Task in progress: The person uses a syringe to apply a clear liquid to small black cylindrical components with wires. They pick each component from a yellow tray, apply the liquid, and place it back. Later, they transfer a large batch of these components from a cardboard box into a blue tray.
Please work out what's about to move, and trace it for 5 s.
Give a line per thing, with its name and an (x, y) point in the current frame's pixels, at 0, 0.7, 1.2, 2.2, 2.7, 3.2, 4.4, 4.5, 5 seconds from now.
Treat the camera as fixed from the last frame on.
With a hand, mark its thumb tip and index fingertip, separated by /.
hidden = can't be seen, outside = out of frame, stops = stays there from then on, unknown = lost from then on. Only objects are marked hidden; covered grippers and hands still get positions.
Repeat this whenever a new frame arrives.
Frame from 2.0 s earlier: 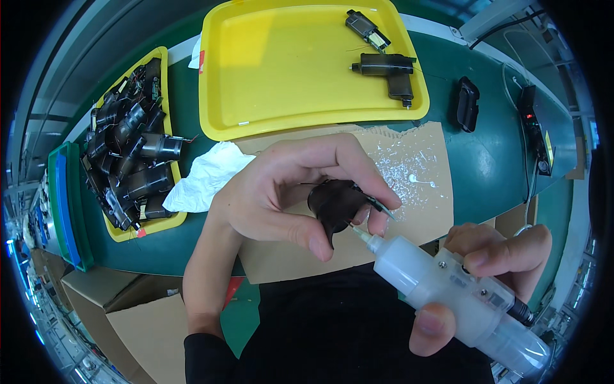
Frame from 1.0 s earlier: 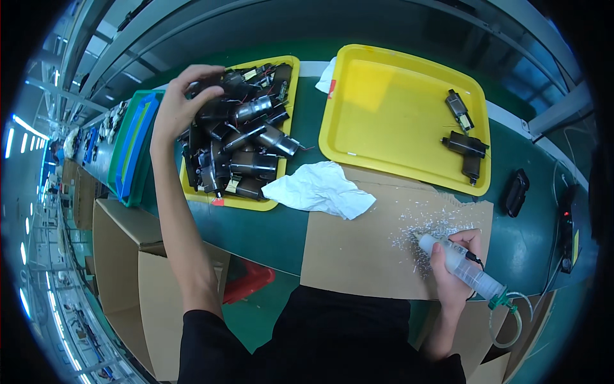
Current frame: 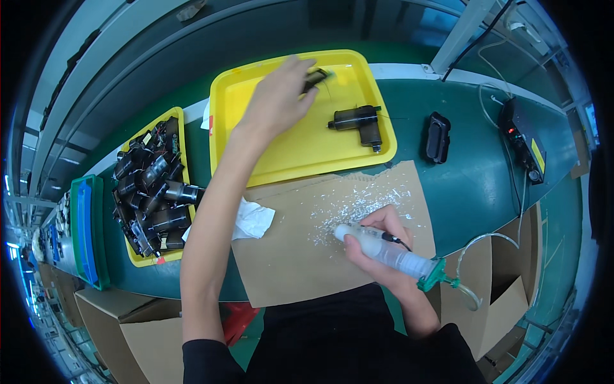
glue syringe with hose: (387, 252) (401, 265) (394, 268) (371, 301) (377, 298) (380, 294) (389, 304) (389, 302) (399, 299)
black wired component: (313, 80) (307, 205) (307, 219) (303, 227) (300, 230) (300, 229) (299, 239) stops
left hand: (319, 93)/(318, 69) (284, 216)/(332, 191) (283, 236)/(333, 209) (287, 257)/(331, 215) (279, 265)/(334, 219) (285, 261)/(331, 217) (286, 278)/(335, 238) (286, 277)/(335, 238) (286, 268)/(336, 226)
right hand: (350, 237)/(371, 223) (361, 260)/(412, 227) (352, 267)/(405, 232) (328, 305)/(380, 270) (331, 304)/(383, 265) (333, 308)/(387, 262) (349, 316)/(404, 265) (349, 317)/(404, 265) (365, 323)/(419, 271)

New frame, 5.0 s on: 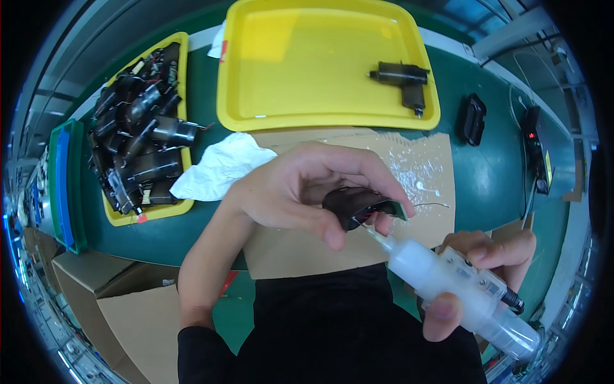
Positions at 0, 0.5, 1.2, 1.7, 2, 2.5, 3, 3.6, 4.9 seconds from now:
glue syringe with hose: (460, 295) (435, 220) (431, 220) (440, 230) (449, 243) (497, 262) (494, 275) (489, 272) (486, 284)
black wired component: (357, 206) (210, 82) (110, 162) hidden hidden hidden hidden hidden hidden
black wired component: (400, 74) (400, 74) (400, 74) (400, 74) (399, 70) (367, 125) (386, 176) (395, 183) (388, 195)
left hand: (343, 254)/(399, 197) (218, 97)/(226, 41) (120, 173)/(99, 142) (297, 79)/(303, 43) (391, 83)/(412, 57) (357, 84)/(408, 99) (369, 169)/(423, 160) (377, 196)/(421, 170) (385, 226)/(424, 192)
right hand: (421, 322)/(481, 265) (399, 198)/(420, 192) (397, 200)/(417, 192) (403, 206)/(428, 197) (418, 216)/(441, 209) (466, 235)/(500, 213) (466, 267)/(507, 224) (454, 265)/(497, 225) (429, 283)/(496, 243)

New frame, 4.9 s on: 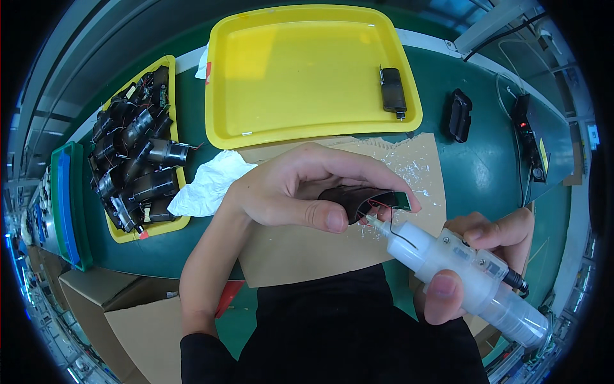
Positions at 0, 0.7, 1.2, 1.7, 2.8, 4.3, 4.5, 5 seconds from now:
glue syringe with hose: (467, 281) (470, 281) (472, 279) (464, 286) (468, 286) (434, 218) (435, 217) (429, 228)
black wired component: (357, 202) (355, 205) (355, 205) (359, 204) (356, 210) (90, 163) (88, 155) hidden
left hand: (347, 232)/(398, 194) (348, 234)/(398, 197) (345, 230)/(398, 197) (350, 236)/(401, 197) (345, 245)/(400, 204) (101, 184)/(84, 162) (90, 175)/(81, 154) (82, 141)/(76, 115)
right hand: (407, 283)/(477, 239) (420, 283)/(486, 233) (426, 283)/(486, 235) (414, 286)/(480, 243) (422, 292)/(467, 254) (405, 197)/(422, 194) (406, 197)/(420, 195) (397, 208)/(416, 201)

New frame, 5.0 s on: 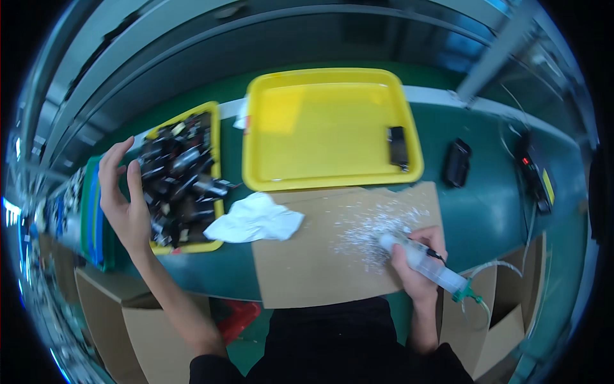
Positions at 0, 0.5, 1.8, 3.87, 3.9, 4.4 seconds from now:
glue syringe with hose: (424, 263) (437, 274) (429, 278) (420, 292) stops
black wired component: (398, 147) (396, 151) (338, 225) (338, 242) stops
left hand: (143, 161)/(140, 138) (382, 148)/(398, 142) (315, 220)/(363, 210) (319, 258)/(361, 236) (319, 258)/(361, 237) (318, 260)/(361, 242)
right hand: (397, 247)/(414, 241) (410, 254)/(429, 249) (391, 276)/(444, 243) (373, 299)/(432, 260) (373, 300)/(432, 260) (380, 300)/(433, 261)

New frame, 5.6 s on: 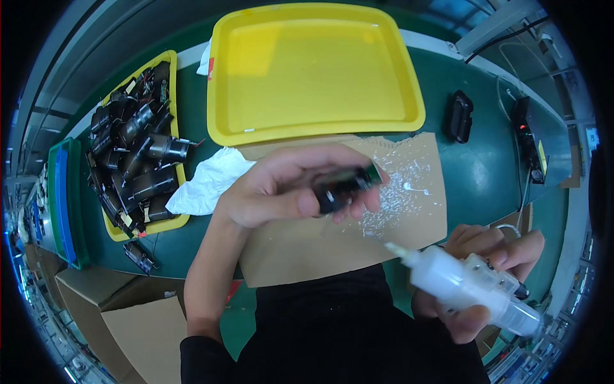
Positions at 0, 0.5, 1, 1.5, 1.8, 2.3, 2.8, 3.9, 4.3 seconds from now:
glue syringe with hose: (473, 290) (474, 178) (450, 160) (448, 162) (449, 166) (450, 171) (452, 175) (451, 189) (451, 189)
black wired component: (341, 188) (262, 119) (128, 255) (149, 252) (151, 246) (243, 275) (531, 270) hidden hidden
black wired component: (140, 257) (140, 257) (140, 257) (136, 249) (143, 241) (218, 221) hidden hidden hidden
crumpled white tissue: (208, 182) (208, 182) (208, 182) (208, 182) (208, 182) (208, 182) (208, 182) (209, 192) (223, 199)
left hand: (311, 202)/(369, 161) (277, 143)/(292, 106) (140, 259)/(125, 244) (156, 254)/(142, 254) (156, 247)/(145, 249) (252, 282)/(230, 251) (528, 275)/(538, 249) (109, 211)/(109, 203) (113, 212)/(109, 200)
right hand: (450, 303)/(498, 241) (463, 161)/(454, 163) (457, 150)/(452, 184) (459, 161)/(453, 193) (459, 165)/(452, 197) (451, 178)/(442, 207) (441, 183)/(432, 201) (206, 170)/(220, 160) (228, 171)/(232, 164)

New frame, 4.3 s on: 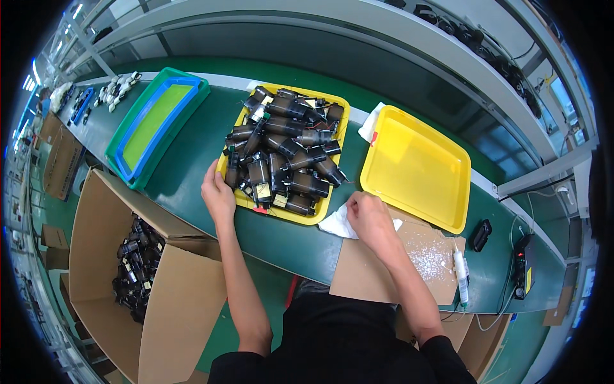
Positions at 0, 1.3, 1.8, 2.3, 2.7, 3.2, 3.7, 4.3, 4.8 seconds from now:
yellow plastic tray: (285, 152) (428, 182) (496, 298) (475, 367) (462, 349) (462, 330) (470, 368) (499, 279) (272, 168)
pile of black wired components: (285, 149) (454, 189) (539, 318) (509, 364) (501, 351) (499, 345) (499, 345) hidden hidden
crumpled white tissue: (343, 223) hidden (356, 219) (356, 219) (356, 219) (356, 219) (356, 219) (356, 219) hidden
left hand: (218, 173)/(217, 161) (338, 165)/(343, 143) (493, 279)/(509, 257) (495, 323)/(508, 293) (461, 253)/(446, 211) (432, 264)/(421, 223) (424, 251)/(423, 220) (324, 240)/(331, 216) (168, 317)/(149, 310)
right hand: (351, 208)/(354, 205) (433, 279)/(453, 251) (464, 363)/(479, 352) outside (449, 371)/(452, 370) (464, 340)/(469, 341) outside (512, 346)/(509, 347) (343, 199)/(349, 182)

